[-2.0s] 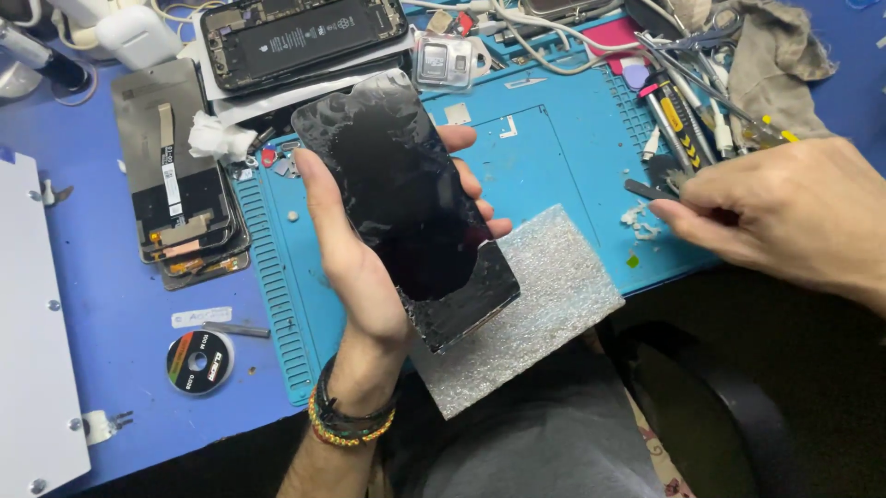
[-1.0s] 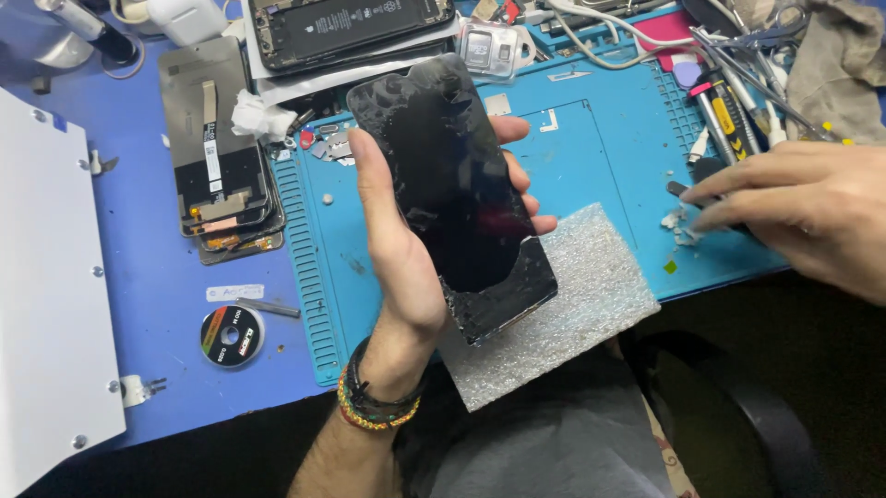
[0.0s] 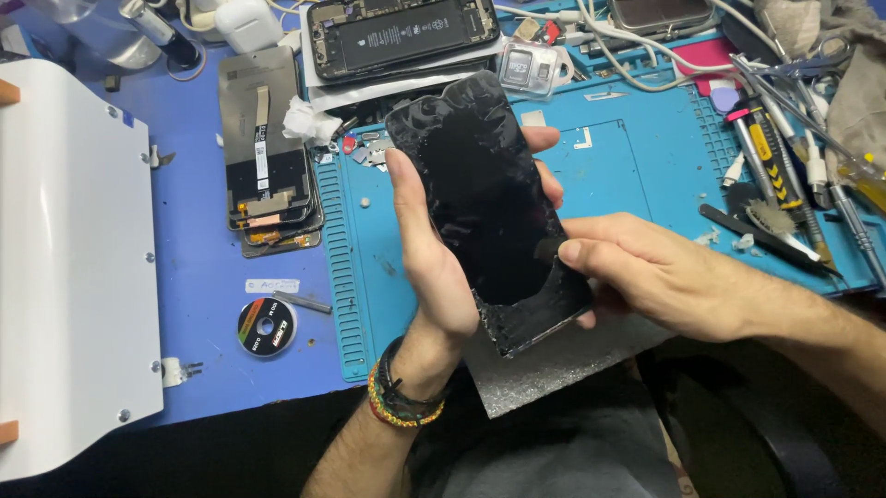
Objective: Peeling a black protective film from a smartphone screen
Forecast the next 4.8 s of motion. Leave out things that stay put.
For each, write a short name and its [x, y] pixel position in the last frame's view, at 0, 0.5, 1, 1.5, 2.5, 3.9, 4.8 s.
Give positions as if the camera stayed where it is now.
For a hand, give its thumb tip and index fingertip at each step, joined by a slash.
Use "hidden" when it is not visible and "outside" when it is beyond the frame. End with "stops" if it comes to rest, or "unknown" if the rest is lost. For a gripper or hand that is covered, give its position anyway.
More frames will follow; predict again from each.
black smartphone screen: [489, 212] [492, 214] [486, 210] [518, 187] [522, 194] [514, 191] [510, 184]
thin strip of translucent film: hidden hidden hidden hidden [581, 243] [578, 244] [561, 255]
left hand: [389, 152]/[552, 140] [401, 141]/[559, 148] [396, 144]/[547, 145] [446, 142]/[578, 191] [444, 138]/[559, 105] [442, 136]/[557, 104] [448, 141]/[554, 118]
right hand: [558, 247]/[553, 297] [583, 253]/[583, 232] [570, 240]/[572, 245] [575, 233]/[604, 242] [625, 228]/[602, 243] [616, 212]/[661, 212] [564, 273]/[579, 260]

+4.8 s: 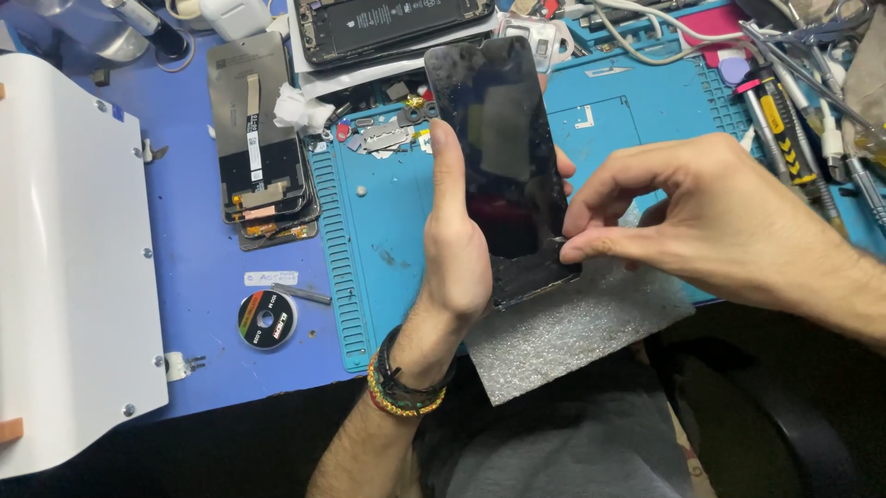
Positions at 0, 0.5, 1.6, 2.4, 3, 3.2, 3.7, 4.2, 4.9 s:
thin strip of translucent film: [559, 242] [572, 223] [563, 235] [556, 223] [564, 221] [574, 217] [594, 205] [666, 143] [767, 190]
left hand: [435, 127]/[548, 98] [421, 124]/[535, 84] [421, 128]/[530, 89] [415, 125]/[526, 74] stops
right hand: [562, 261]/[578, 247] [597, 211]/[607, 210] [580, 230]/[583, 221] [561, 225]/[568, 213] [584, 200]/[593, 206] [593, 193]/[606, 193] [616, 169]/[623, 165] [666, 149]/[678, 151] [772, 184]/[800, 173]

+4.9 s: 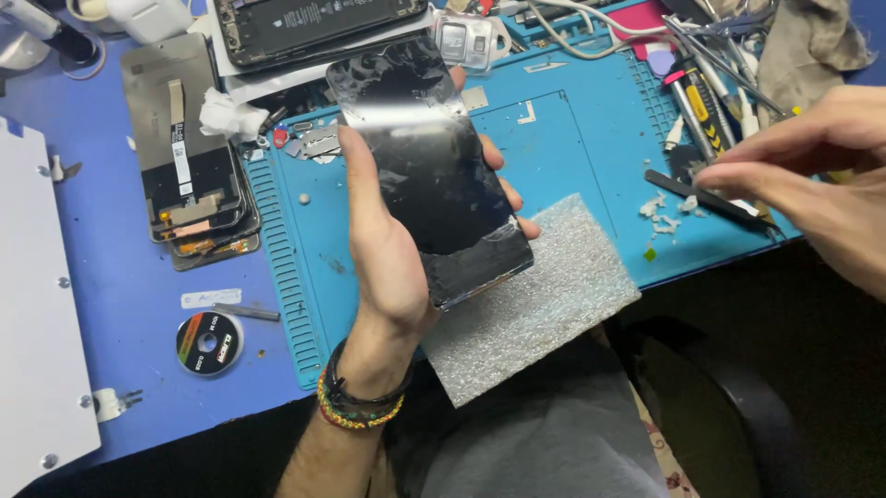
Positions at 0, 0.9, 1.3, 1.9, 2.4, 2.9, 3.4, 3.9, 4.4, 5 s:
black smartphone screen: [429, 172] [434, 167] [435, 167] [436, 168] [428, 165] [424, 161] [400, 154] [379, 161] [379, 155] [382, 162]
left hand: [342, 131]/[457, 76] [349, 126]/[466, 71] [348, 128]/[466, 71] [351, 124]/[467, 68] [342, 129]/[455, 62] [342, 131]/[461, 72] [314, 143]/[434, 65] [287, 147]/[446, 138] [281, 153]/[396, 62] [288, 159]/[380, 63]
right hand: [699, 172]/[723, 160] [736, 194]/[659, 189] [697, 216]/[653, 190] [693, 187]/[673, 180] [718, 169]/[662, 184] [718, 180]/[713, 190] [544, 216]/[526, 208] [485, 204]/[473, 243] [493, 212]/[496, 204] [494, 177]/[535, 227]

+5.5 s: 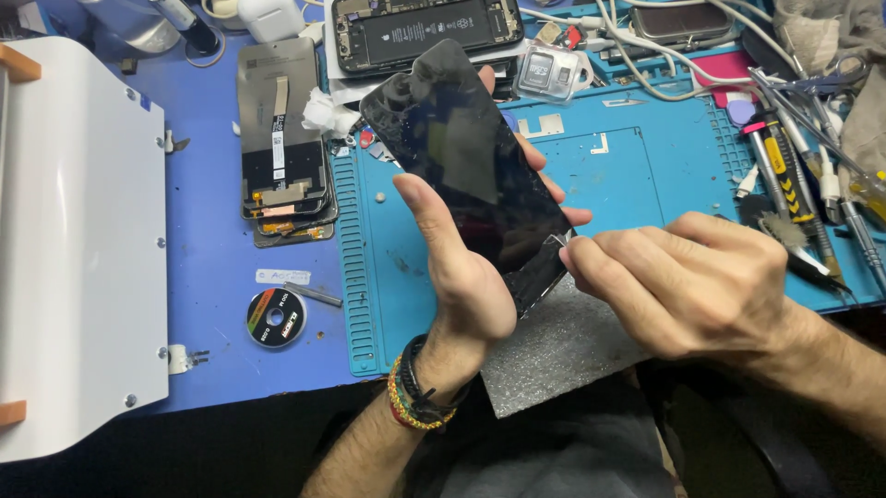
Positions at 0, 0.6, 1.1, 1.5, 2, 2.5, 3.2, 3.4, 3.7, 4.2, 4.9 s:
black smartphone screen: [471, 176] [468, 178] [478, 176] [482, 176] [482, 171] [459, 173] [453, 176] [453, 176] [462, 179] stops
left hand: [397, 183]/[514, 112] [376, 158]/[477, 77] [387, 153]/[492, 73] [396, 153]/[504, 76] [395, 176]/[512, 85] [371, 191]/[465, 68] [362, 201]/[450, 79] [369, 205]/[455, 73] [373, 199]/[462, 87] [370, 192]/[468, 79] [388, 210]/[481, 70]
right hand: [566, 246]/[591, 254] [679, 255]/[748, 223] [808, 249]/[750, 221] [785, 273]/[793, 266] [604, 204]/[607, 258] [575, 224]/[576, 262] [578, 237]/[592, 268] [576, 208]/[623, 280] [570, 230]/[579, 277] [564, 226]/[582, 292] [549, 224]/[604, 281]

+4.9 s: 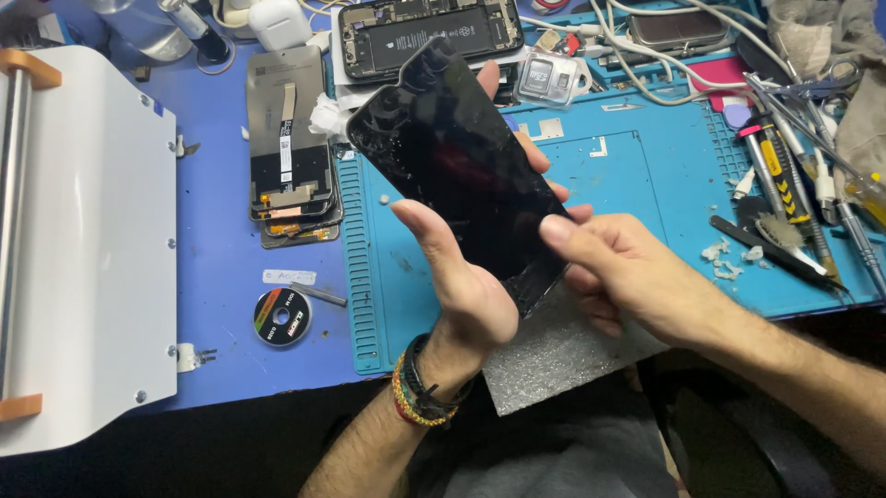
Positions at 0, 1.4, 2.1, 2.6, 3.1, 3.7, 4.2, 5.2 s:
black smartphone screen: [465, 174] [468, 181] [463, 179] [473, 185] [457, 179] [483, 177] [474, 184] [482, 184]
left hand: [391, 206]/[480, 75] [380, 178]/[476, 81] [378, 170]/[472, 80] [387, 168]/[484, 88] [368, 167]/[461, 80] [410, 167]/[510, 85] [404, 169]/[493, 98] [409, 165]/[502, 89]
right hand: [548, 224]/[602, 279] [565, 238]/[596, 277] [575, 247]/[571, 275] [568, 234]/[588, 271] [616, 196]/[583, 263] [575, 236]/[587, 255] [573, 220]/[599, 249] [618, 244]/[625, 256]

